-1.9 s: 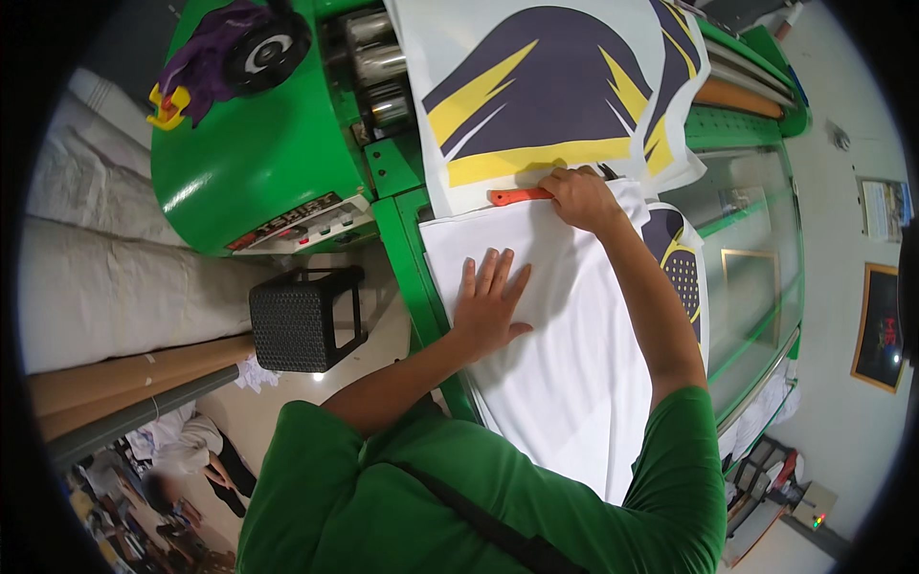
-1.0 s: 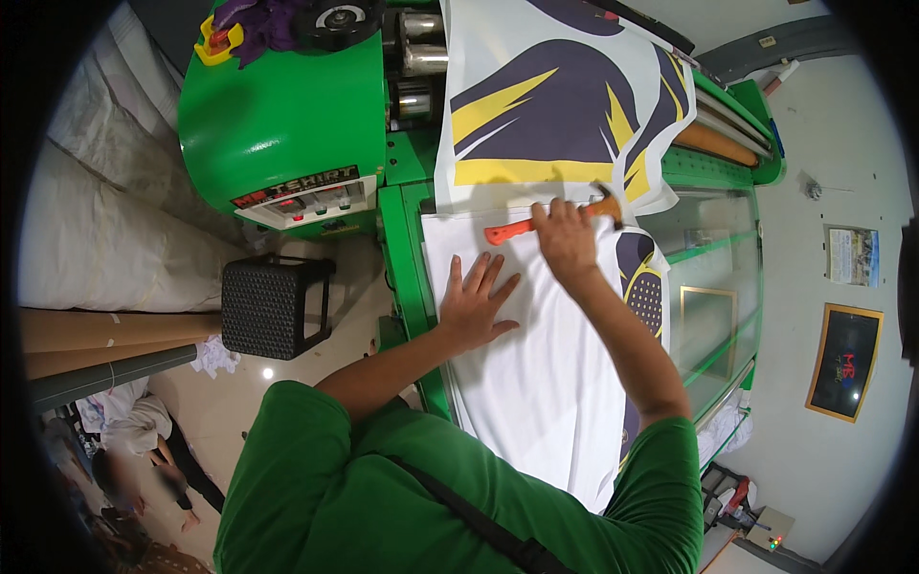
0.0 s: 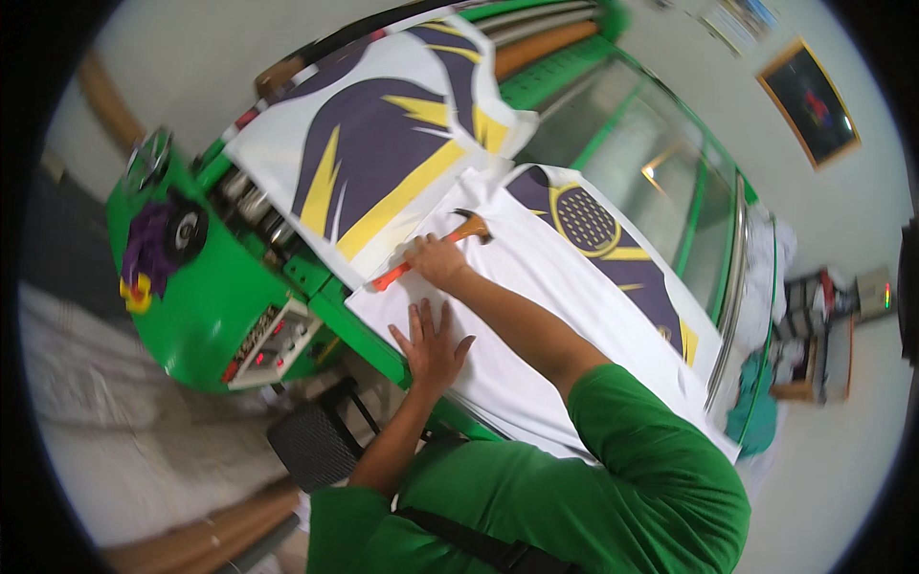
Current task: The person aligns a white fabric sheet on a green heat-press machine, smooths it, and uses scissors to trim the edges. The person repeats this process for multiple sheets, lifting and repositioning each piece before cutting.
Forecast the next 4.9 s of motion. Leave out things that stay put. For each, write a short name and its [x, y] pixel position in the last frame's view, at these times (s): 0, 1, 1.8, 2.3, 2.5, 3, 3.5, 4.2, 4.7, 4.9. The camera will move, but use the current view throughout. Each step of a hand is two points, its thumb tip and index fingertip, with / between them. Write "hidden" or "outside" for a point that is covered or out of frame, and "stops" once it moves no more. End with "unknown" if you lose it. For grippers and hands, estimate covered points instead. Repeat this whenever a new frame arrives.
hammer with orange handle: [434, 251] [460, 264] stops
white fabric sheet: [538, 337] [617, 395] [636, 421] [635, 421] [635, 423] [641, 435] [632, 426] [631, 417] [622, 419] [602, 409]
left hand: [469, 337]/[445, 302] [602, 458]/[598, 457] [629, 464]/[621, 464] [618, 456]/[609, 455] [624, 466]/[615, 465] [623, 477]/[620, 487] [624, 495]/[618, 497] [623, 494]/[618, 490] [636, 503]/[630, 502] [636, 503]/[625, 506]
right hand: [418, 263]/[411, 254] [678, 479]/[675, 480] [704, 493]/[699, 482] [710, 500]/[710, 499] [690, 514]/[697, 511] [687, 406]/[690, 397] [696, 404]/[700, 396] [707, 394]/[707, 390] [701, 391]/[701, 390] [696, 389]/[698, 386]

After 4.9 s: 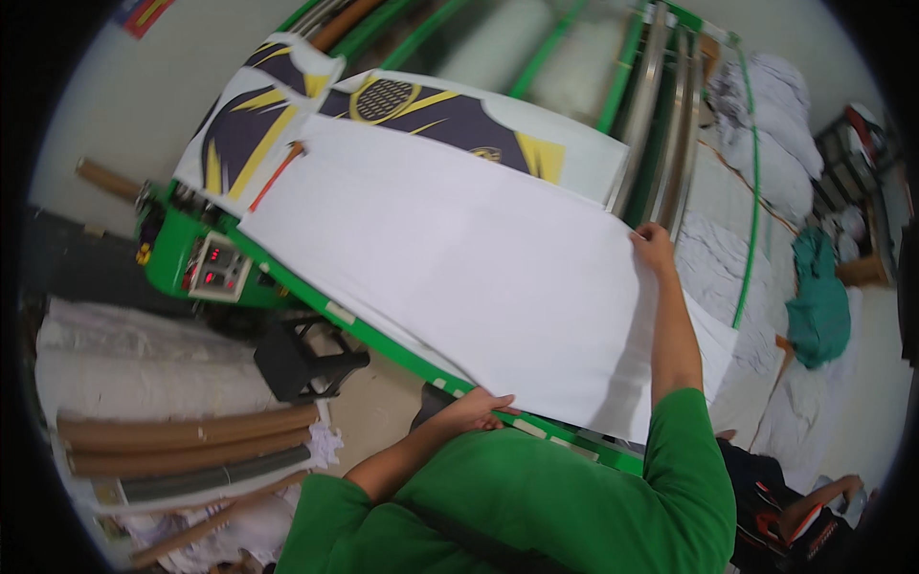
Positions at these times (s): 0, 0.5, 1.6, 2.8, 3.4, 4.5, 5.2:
white fabric sheet: [474, 273] [452, 257] [411, 232] [503, 284] [496, 290] stops
scissors with white handles: hidden hidden [440, 332] [489, 454] [506, 420] stops
left hand: [515, 396]/[515, 404] [462, 328]/[457, 343] [405, 293]/[400, 302] [513, 361]/[515, 370] [517, 380]/[514, 382] [511, 376]/[513, 386] [512, 377]/[529, 384]
right hand: [634, 235]/[641, 233] [508, 308]/[506, 292] [449, 341]/[445, 319] [472, 468]/[491, 450] [480, 438]/[507, 418] [478, 437]/[504, 418] [485, 435]/[509, 419]

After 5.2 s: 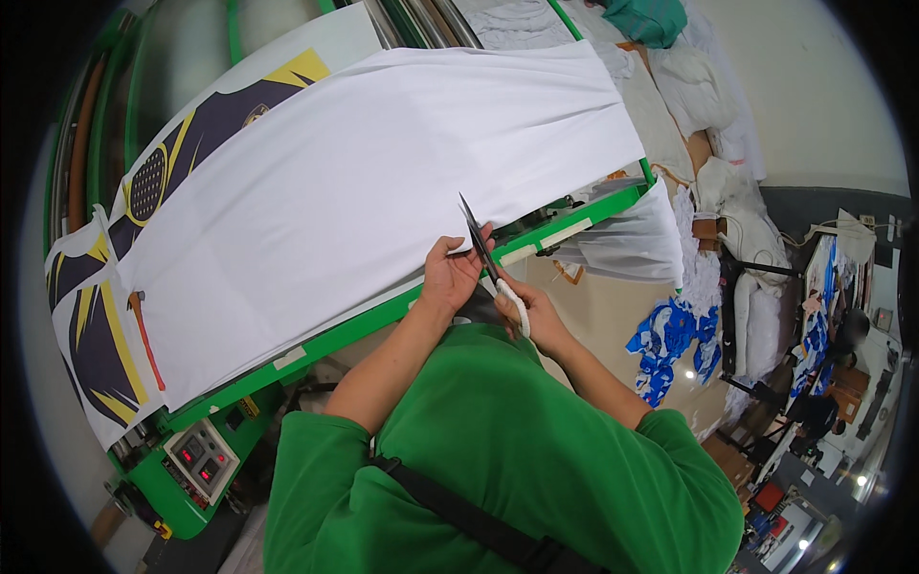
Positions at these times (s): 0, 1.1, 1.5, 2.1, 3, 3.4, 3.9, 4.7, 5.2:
white fabric sheet: [366, 194] [357, 199] [345, 196] [337, 198] [339, 198] [339, 198] [341, 197] stops
scissors with white handles: [491, 267] [469, 220] [468, 219] [476, 210] [459, 191] [458, 188] [448, 171] [433, 141] [444, 152]
left hand: [456, 238]/[474, 230] [460, 249]/[487, 246] [461, 246]/[478, 250] [466, 251]/[479, 237] [466, 257]/[479, 239] [469, 258]/[482, 241] [470, 259]/[483, 237] [468, 259]/[480, 241] [460, 247]/[474, 248]
right hand: [493, 297]/[493, 268] [470, 239]/[469, 221] [463, 238]/[468, 215] [478, 219]/[473, 211] [454, 208]/[459, 193] [456, 202]/[458, 189] [440, 185]/[446, 168] [428, 151]/[432, 144] [435, 166]/[439, 157]

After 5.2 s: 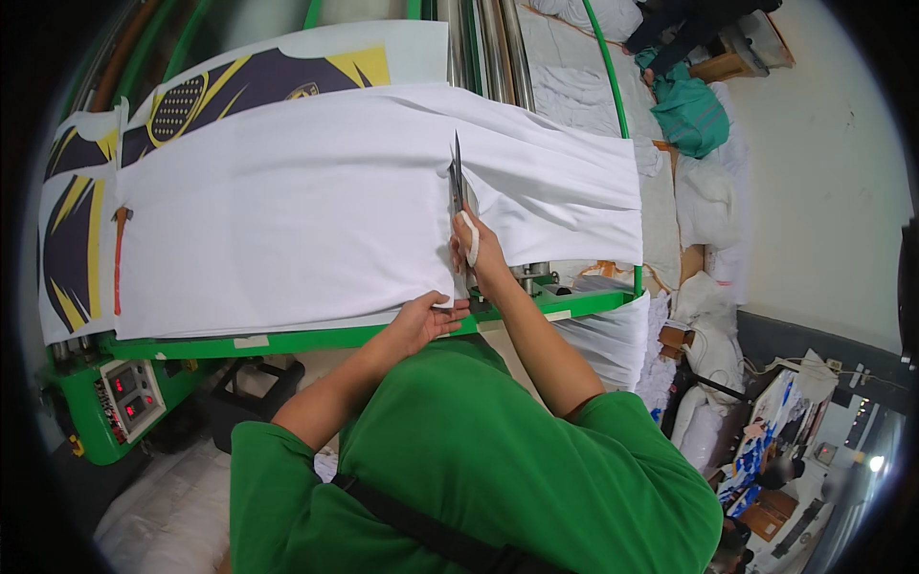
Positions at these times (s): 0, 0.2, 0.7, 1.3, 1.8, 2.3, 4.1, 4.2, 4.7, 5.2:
white fabric sheet: [359, 205] [360, 207] [358, 208] [350, 204] [343, 210] [346, 207] [340, 225] [340, 224] [343, 224] [321, 226]
scissors with white handles: [464, 205] [459, 205] [454, 214] [457, 232] [455, 211] [452, 196] [453, 139] [452, 138] [460, 130] [465, 137]
left hand: [445, 297]/[457, 302] [443, 309]/[444, 328] [425, 114]/[430, 91] [436, 121]/[428, 102] [433, 132]/[427, 127] [439, 122]/[446, 117] [446, 92]/[450, 84] [445, 92]/[449, 83] [448, 91]/[439, 75] [436, 92]/[433, 74]
right hand: [452, 218]/[456, 206] [450, 220]/[457, 206] [442, 241]/[453, 216] [443, 258]/[457, 231] [442, 242]/[457, 208] [436, 219]/[451, 200] [440, 153]/[456, 151] [439, 151]/[456, 150] [447, 137]/[463, 130] [445, 152]/[468, 137]

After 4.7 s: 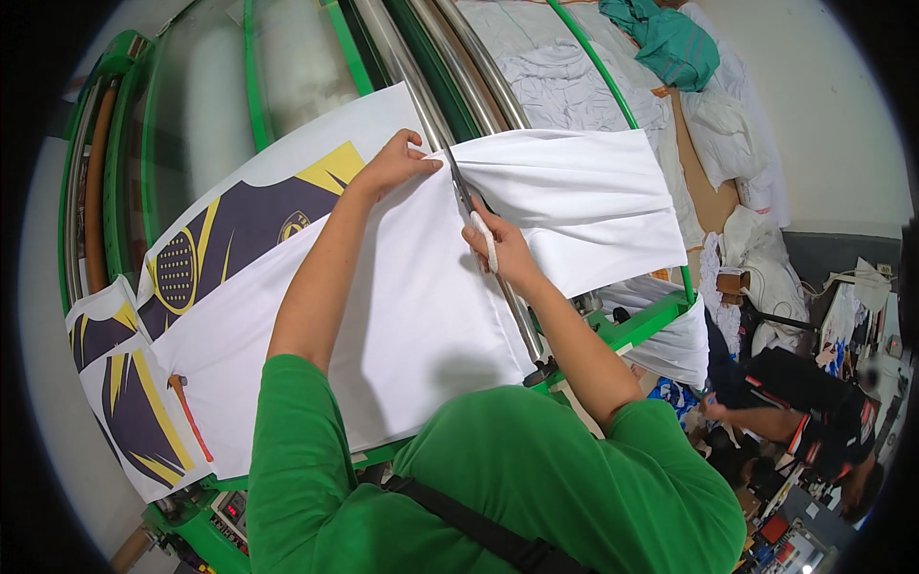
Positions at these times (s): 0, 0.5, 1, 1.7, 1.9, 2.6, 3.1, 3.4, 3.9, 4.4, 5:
hammer with orange handle: [189, 416] [189, 416] [189, 416] [189, 416] [189, 416] [194, 406] [182, 400] [184, 401] [185, 402] [179, 393] [180, 396]
white fabric sheet: [388, 309] [367, 315] [326, 304] stops
scissors with white handles: [470, 210] [481, 217] [515, 360] [416, 433] [411, 447] [399, 447] [394, 447] [396, 443] [401, 443] [396, 450] [393, 452]
left hand: [438, 164]/[420, 144] [427, 171]/[414, 147] [388, 336]/[362, 310] [443, 431]/[434, 417] [360, 456]/[352, 452] [205, 413]/[196, 412] [188, 404]/[183, 402] [188, 404]/[187, 403] [189, 406]/[186, 406] [175, 389]/[161, 387] [178, 383]/[175, 386]
right hand: [460, 230]/[471, 202] [465, 246]/[480, 208] [510, 396]/[519, 341] [482, 404]/[442, 382] [465, 404]/[426, 399] [477, 407]/[448, 392] [482, 412]/[454, 395] [484, 411]/[458, 393] [484, 410]/[463, 394] [480, 417]/[462, 399] [477, 418]/[460, 403]

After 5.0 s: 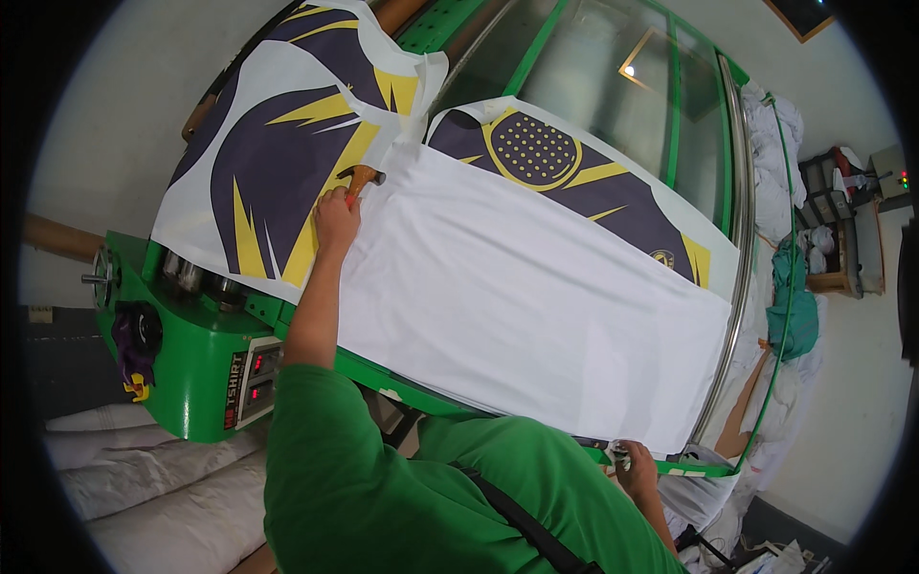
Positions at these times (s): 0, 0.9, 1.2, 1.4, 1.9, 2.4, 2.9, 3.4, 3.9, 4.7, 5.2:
hammer with orange handle: [342, 210] [354, 194] [355, 200] [352, 202] [350, 204] [350, 204] [350, 204] [350, 204] [350, 204] [350, 204] [362, 204]
white fabric sheet: [531, 298] [531, 298] [531, 298] [531, 298] [538, 322] [533, 313] [508, 301] [516, 293] [525, 284] [497, 284] [497, 284]
jersey print sheet with racket graphic: [592, 184] [592, 184] [592, 184] [592, 184] [596, 190] [595, 189] [591, 189] [594, 181] [597, 174] [569, 176] [569, 176]
purple and yellow sleeve print sheet: [284, 151] [284, 151] [284, 151] [284, 151] [284, 151] [284, 151] [285, 150] [284, 161] [279, 180] [275, 175] [278, 170]
left hand: [360, 200]/[347, 198] [376, 175]/[368, 174] [378, 179]/[369, 180] [375, 184]/[364, 178] [498, 212]/[490, 170] [506, 207]/[499, 171] [341, 204]/[326, 185] [358, 216]/[348, 191] [349, 219]/[331, 196] [206, 186]/[180, 177] [214, 157]/[189, 156]
right hand: [620, 463]/[622, 446] [621, 460]/[624, 444] [621, 461]/[624, 444] [621, 462]/[624, 445] [665, 316]/[687, 296] [658, 303]/[685, 288] [635, 305]/[668, 286] unknown

